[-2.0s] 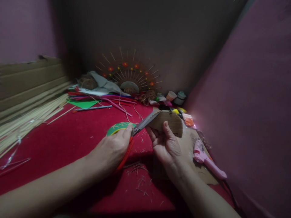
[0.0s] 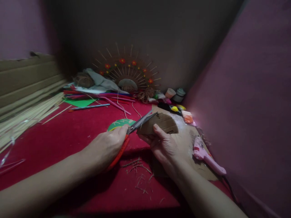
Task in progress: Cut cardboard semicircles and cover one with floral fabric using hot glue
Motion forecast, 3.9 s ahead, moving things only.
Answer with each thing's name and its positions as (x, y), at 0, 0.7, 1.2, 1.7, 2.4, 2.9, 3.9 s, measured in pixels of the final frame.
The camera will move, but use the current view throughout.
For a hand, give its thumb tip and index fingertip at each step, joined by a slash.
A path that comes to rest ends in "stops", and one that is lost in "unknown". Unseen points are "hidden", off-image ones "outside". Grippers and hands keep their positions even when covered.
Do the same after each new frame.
scissors with red and yellow handles: (128, 132) (127, 132) (123, 124) (122, 120) (128, 128) (129, 130) (130, 131)
left hand: (121, 140)/(129, 132) (121, 144)/(125, 138) (123, 133)/(127, 121) (122, 127)/(125, 126) (128, 136)/(133, 125) (123, 137)/(133, 125) (125, 138)/(134, 125)

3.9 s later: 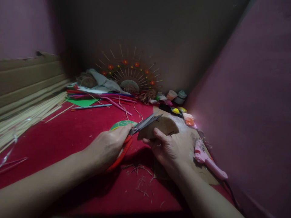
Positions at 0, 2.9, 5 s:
brown cardboard semicircle with black print: (158, 128) (156, 133) (155, 137)
right hand: (154, 129)/(157, 126) (152, 135)/(154, 123) (151, 135)/(151, 126)

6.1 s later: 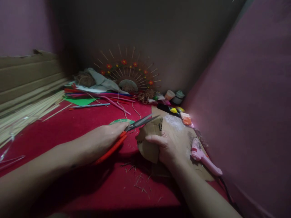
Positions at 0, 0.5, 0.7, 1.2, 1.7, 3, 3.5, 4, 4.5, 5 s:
scissors with red and yellow handles: (126, 130) (127, 133) (127, 133) (118, 117) (72, 113) stops
brown cardboard semicircle with black print: (150, 139) (147, 145) (146, 145) (147, 142) (171, 127) (168, 128) (157, 130) (160, 124) (154, 126) (159, 122)
cardboard semicircle with green printed side: (122, 122) (122, 122) (122, 122) (122, 122) (122, 122) (122, 122) (124, 127) (125, 116) (121, 112) (127, 115)
left hand: (128, 138)/(132, 133) (129, 142)/(137, 134) (128, 144)/(137, 133) (115, 126)/(114, 124) (119, 125)/(120, 117) (43, 197)/(37, 211) (121, 134)/(121, 118) (120, 112)/(120, 116) (113, 114)/(115, 114) (130, 120)/(129, 116)
right hand: (146, 137)/(145, 130) (142, 144)/(139, 137) (142, 144)/(138, 138) (142, 139)/(142, 136) (174, 116)/(172, 116) (169, 121)/(167, 121) (161, 127)/(162, 123) (165, 128)/(168, 124) (152, 136)/(154, 127) (159, 125)/(156, 124)

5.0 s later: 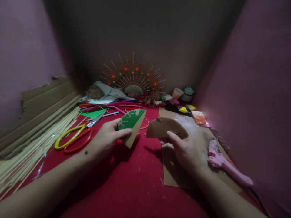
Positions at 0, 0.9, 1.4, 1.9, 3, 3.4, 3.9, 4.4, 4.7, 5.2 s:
brown cardboard semicircle with black print: (166, 128) (171, 133) (157, 138) (154, 136) (155, 161) (154, 160) (161, 168) (151, 135) (153, 139) (151, 141)
cardboard semicircle with green printed side: (132, 126) (141, 133) (140, 128) (146, 132) (160, 163) (159, 163) (165, 167) hidden hidden hidden
left hand: (135, 130)/(135, 124) (143, 134)/(142, 129) (144, 135)/(145, 127) (149, 144)/(149, 135) (157, 194)/(162, 132) (157, 188)/(162, 133) (151, 149)/(153, 148) (143, 132)/(140, 137) (146, 136)/(139, 143) (148, 140)/(150, 135)
right hand: (167, 132)/(164, 130) (168, 135)/(164, 130) (163, 134)/(160, 131) (155, 137)/(152, 136) (157, 148)/(146, 151) (157, 145)/(147, 150) (160, 150)/(146, 163) (161, 132)/(153, 131) (153, 142)/(151, 130) (156, 144)/(150, 131)

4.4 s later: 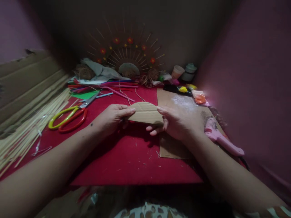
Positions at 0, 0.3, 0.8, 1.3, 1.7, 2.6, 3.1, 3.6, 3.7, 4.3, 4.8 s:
brown cardboard semicircle with black print: (145, 113) (148, 117) (146, 120) (147, 121) (146, 121) (149, 119) (147, 121) (148, 137) (149, 134) (153, 126) (156, 126)
cardboard semicircle with green printed side: hidden hidden hidden hidden hidden (150, 113) (147, 114) (150, 121) (151, 122) (153, 130) (157, 130)
left hand: (138, 110)/(135, 116) (141, 115)/(134, 121) (142, 118)/(145, 114) (142, 116)/(144, 116) (142, 117)/(144, 116) (143, 124)/(144, 120) (142, 124)/(141, 124) (143, 131)/(142, 133) (138, 120)/(143, 120) (146, 119)/(146, 108) (138, 107)/(146, 106)
right hand: (156, 109)/(148, 109) (148, 120)/(147, 109) (151, 122)/(146, 110) (151, 123)/(145, 112) (150, 123)/(146, 111) (153, 124)/(152, 97) (150, 126)/(147, 112) (145, 137)/(144, 131) (147, 131)/(144, 128) (151, 123)/(147, 120) (152, 122)/(150, 121)

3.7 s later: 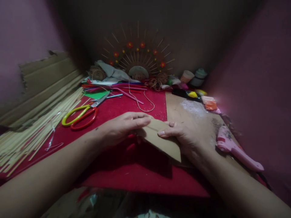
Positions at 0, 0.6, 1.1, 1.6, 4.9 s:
brown cardboard semicircle with black print: (161, 137) (163, 130) (167, 130) (164, 128) (136, 132)
cardboard semicircle with green printed side: (160, 126) (162, 134) (166, 134) (164, 131) (174, 117)
ball of jute twine: (96, 73) (96, 73) (96, 73) (96, 73) (83, 14)
left hand: (151, 123)/(154, 123) (158, 122)/(157, 111) (151, 110)/(157, 109) (156, 116)/(158, 116) (92, 25)/(83, 18)
right hand: (159, 135)/(154, 131) (162, 126)/(157, 123) (163, 126)/(160, 124) (162, 125)/(159, 124) (143, 128)/(137, 123)

